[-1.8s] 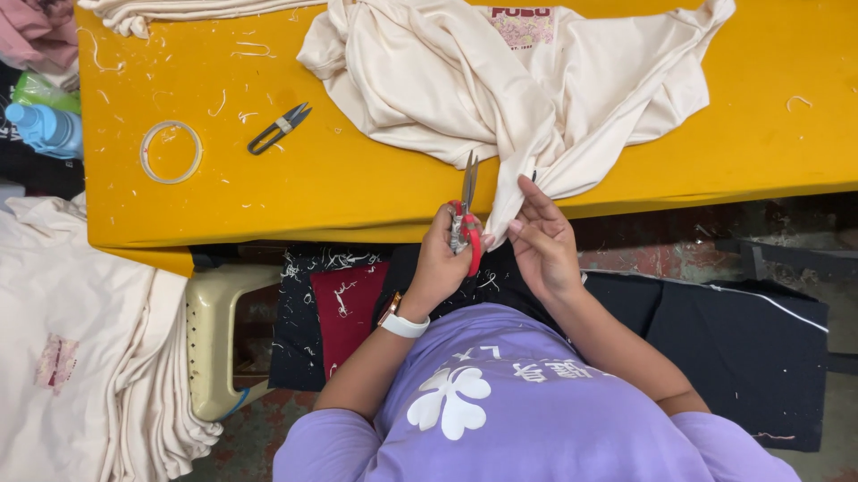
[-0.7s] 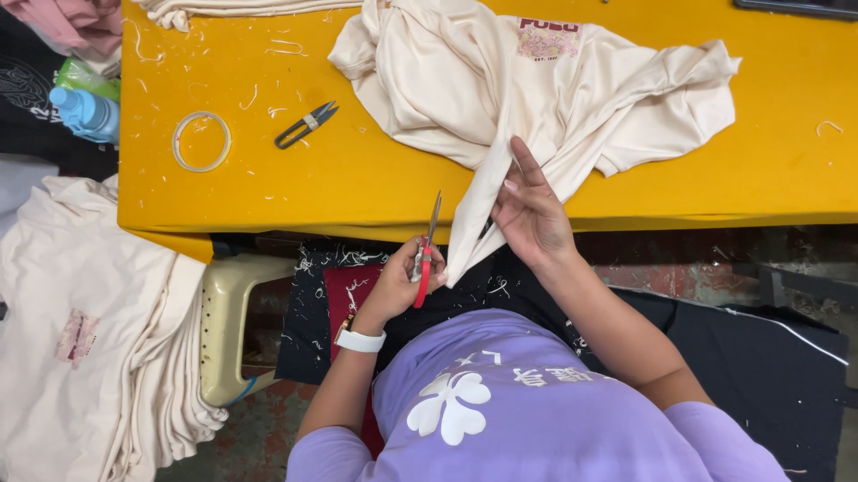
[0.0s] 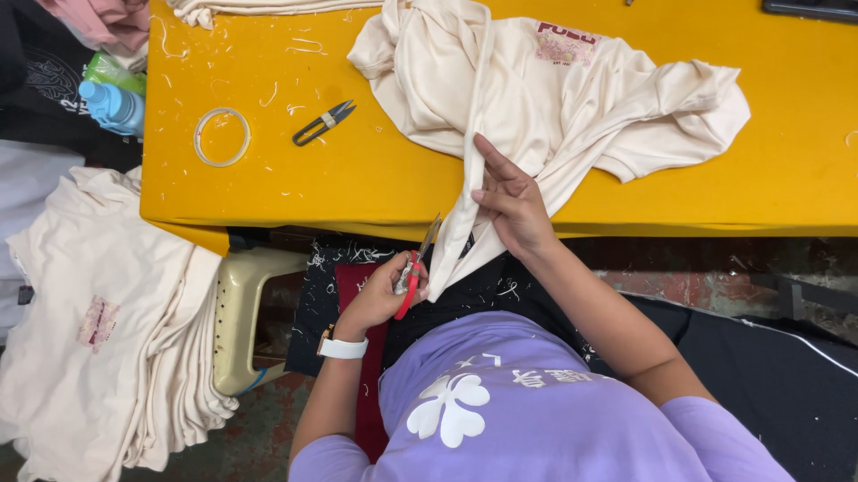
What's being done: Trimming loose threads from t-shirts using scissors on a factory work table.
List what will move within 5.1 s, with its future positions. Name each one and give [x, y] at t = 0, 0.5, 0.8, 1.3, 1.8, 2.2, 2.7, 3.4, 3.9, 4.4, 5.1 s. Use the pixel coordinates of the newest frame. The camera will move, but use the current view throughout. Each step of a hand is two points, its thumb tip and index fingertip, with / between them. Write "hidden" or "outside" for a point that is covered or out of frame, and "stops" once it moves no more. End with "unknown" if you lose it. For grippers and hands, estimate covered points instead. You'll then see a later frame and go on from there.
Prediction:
red-handled scissors: [417, 265] [415, 275] [446, 257] [497, 241] [497, 244] [496, 247] [503, 246] [505, 247] [510, 238] [478, 235] [441, 228]
left hand: [430, 294]/[428, 273] [427, 308]/[427, 285] [456, 287]/[453, 258] [481, 272]/[482, 246] [484, 277]/[486, 250] [483, 280]/[487, 258] [486, 278]/[491, 257] [489, 279]/[493, 255] [495, 273]/[498, 249] [480, 269]/[481, 239] [467, 248]/[450, 230]
right hand: [471, 196]/[477, 142] [491, 196]/[499, 135] [528, 213]/[561, 149] [532, 219]/[574, 157] [535, 218]/[574, 162] [544, 215]/[577, 168] [550, 216]/[576, 175] [551, 216]/[576, 178] [540, 220]/[575, 170] [538, 214]/[566, 156] [502, 207]/[495, 161]

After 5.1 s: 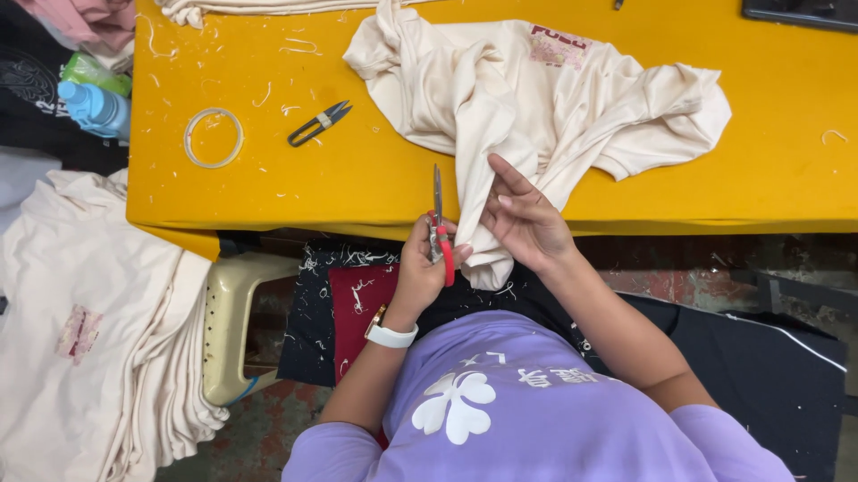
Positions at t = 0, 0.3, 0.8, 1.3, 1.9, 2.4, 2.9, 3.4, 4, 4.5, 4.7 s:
red-handled scissors: [440, 229] [433, 232] [460, 242] [473, 237] [478, 236] [477, 236] [481, 239] [489, 236] stops
left hand: [466, 248]/[449, 230] [460, 257]/[444, 235] [450, 277]/[448, 253] [463, 273]/[461, 248] [468, 273]/[468, 246] [465, 275]/[468, 248] [467, 273]/[469, 249] [473, 275]/[480, 247] [481, 273]/[485, 244] stops
right hand: [500, 207]/[492, 162] [479, 207]/[485, 159] [500, 202]/[527, 147] [505, 210]/[536, 154] [515, 207]/[544, 158] [517, 208]/[549, 152] [522, 203]/[553, 155] [526, 206]/[553, 159] [524, 211]/[554, 160] [520, 216]/[551, 162] [530, 207]/[553, 167]

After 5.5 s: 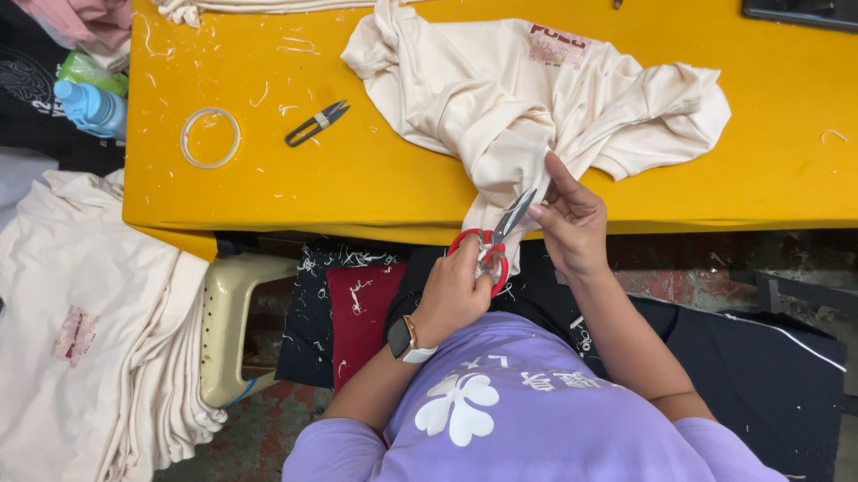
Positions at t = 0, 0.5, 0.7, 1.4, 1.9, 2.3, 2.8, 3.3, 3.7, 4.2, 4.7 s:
red-handled scissors: [492, 244] [503, 237] [505, 234] [512, 226] [502, 236] [507, 237] [510, 237] stops
left hand: [479, 277]/[483, 248] [491, 272]/[495, 246] [497, 268]/[499, 238] [502, 260]/[509, 239] [492, 273]/[493, 249] [495, 272]/[501, 245] [502, 273]/[502, 245] stops
right hand: [527, 209]/[554, 156] [540, 206]/[563, 165] [532, 212]/[560, 166] [529, 216]/[560, 168] [532, 216]/[559, 157] [538, 219]/[561, 171] [537, 217]/[565, 165] [537, 213]/[567, 162] [543, 209]/[566, 167] [547, 206]/[568, 168] [537, 212]/[568, 157]

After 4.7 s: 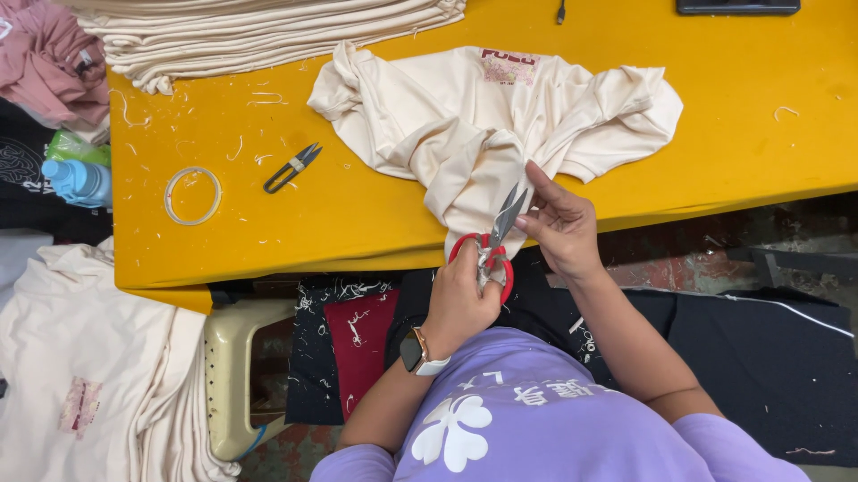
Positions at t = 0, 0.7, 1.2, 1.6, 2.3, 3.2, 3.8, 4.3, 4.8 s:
red-handled scissors: [492, 246] [494, 246] [495, 250] [504, 243] [507, 232] [495, 231] [490, 224] [467, 213] [485, 213]
left hand: [489, 283]/[486, 259] [491, 281]/[488, 258] [490, 282]/[494, 262] [498, 280]/[497, 256] [496, 268]/[502, 249] [495, 267]/[486, 241] [486, 260]/[490, 237] [483, 238]/[473, 210] [495, 247]/[486, 219]
right hand: [512, 224]/[533, 168] [517, 221]/[540, 166] [526, 214]/[544, 175] [520, 224]/[548, 167] [518, 226]/[549, 168] [515, 232]/[547, 174] [517, 233]/[545, 180] [516, 234]/[546, 176] [533, 215]/[540, 184]

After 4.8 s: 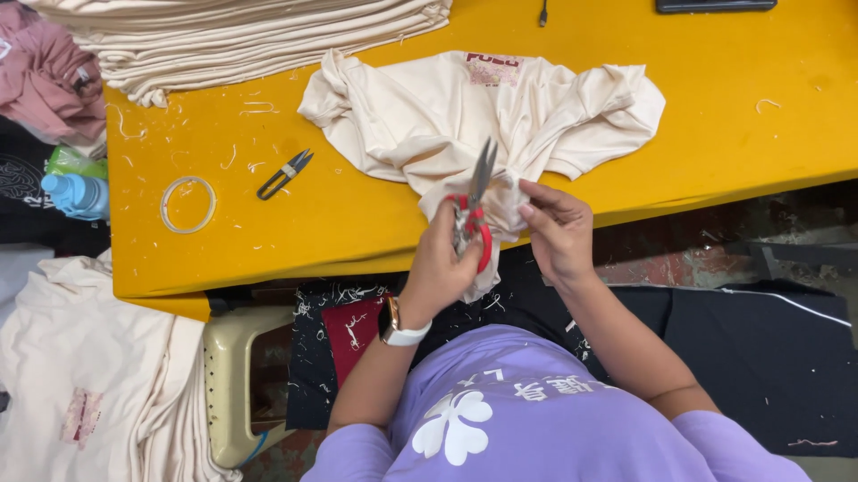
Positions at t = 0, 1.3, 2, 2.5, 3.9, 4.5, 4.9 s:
cream t-shirt with red logo: [477, 137] [476, 135] [427, 145] [475, 155] [488, 119] stops
red-handled scissors: [473, 210] [457, 232] hidden hidden [408, 241] [428, 256] [441, 253]
left hand: [484, 243]/[474, 216] [468, 257]/[464, 228] unknown
right hand: [521, 211]/[528, 181] [506, 209]/[529, 163] [471, 272]/[480, 243] [703, 143]/[695, 113] [479, 229]/[490, 216] [489, 233]/[517, 199] [494, 233]/[503, 197]

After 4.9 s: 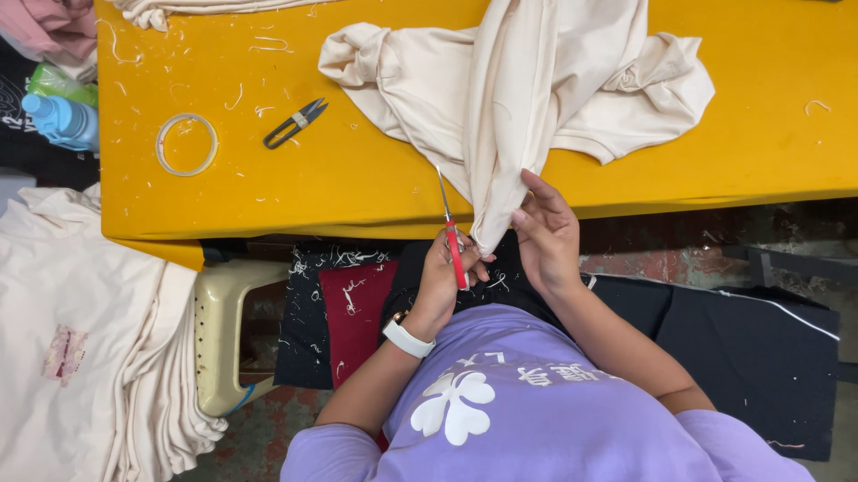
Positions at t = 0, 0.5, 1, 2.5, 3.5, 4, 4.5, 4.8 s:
red-handled scissors: [452, 230] [454, 232] [443, 213] [451, 259] [489, 232] [491, 237] [498, 234] [502, 234]
left hand: [480, 248]/[468, 242] [461, 262]/[452, 240] [470, 232]/[452, 215] [459, 285]/[453, 265] [483, 261]/[478, 238] [483, 264]/[483, 239] [488, 265]/[489, 240] [492, 266]/[491, 237]
right hand: [511, 215]/[526, 179] [511, 219]/[535, 167] [514, 219]/[524, 173] [513, 186]/[521, 138] [522, 206]/[554, 155] [534, 201]/[556, 161] [535, 205]/[558, 164] [543, 201]/[561, 164]

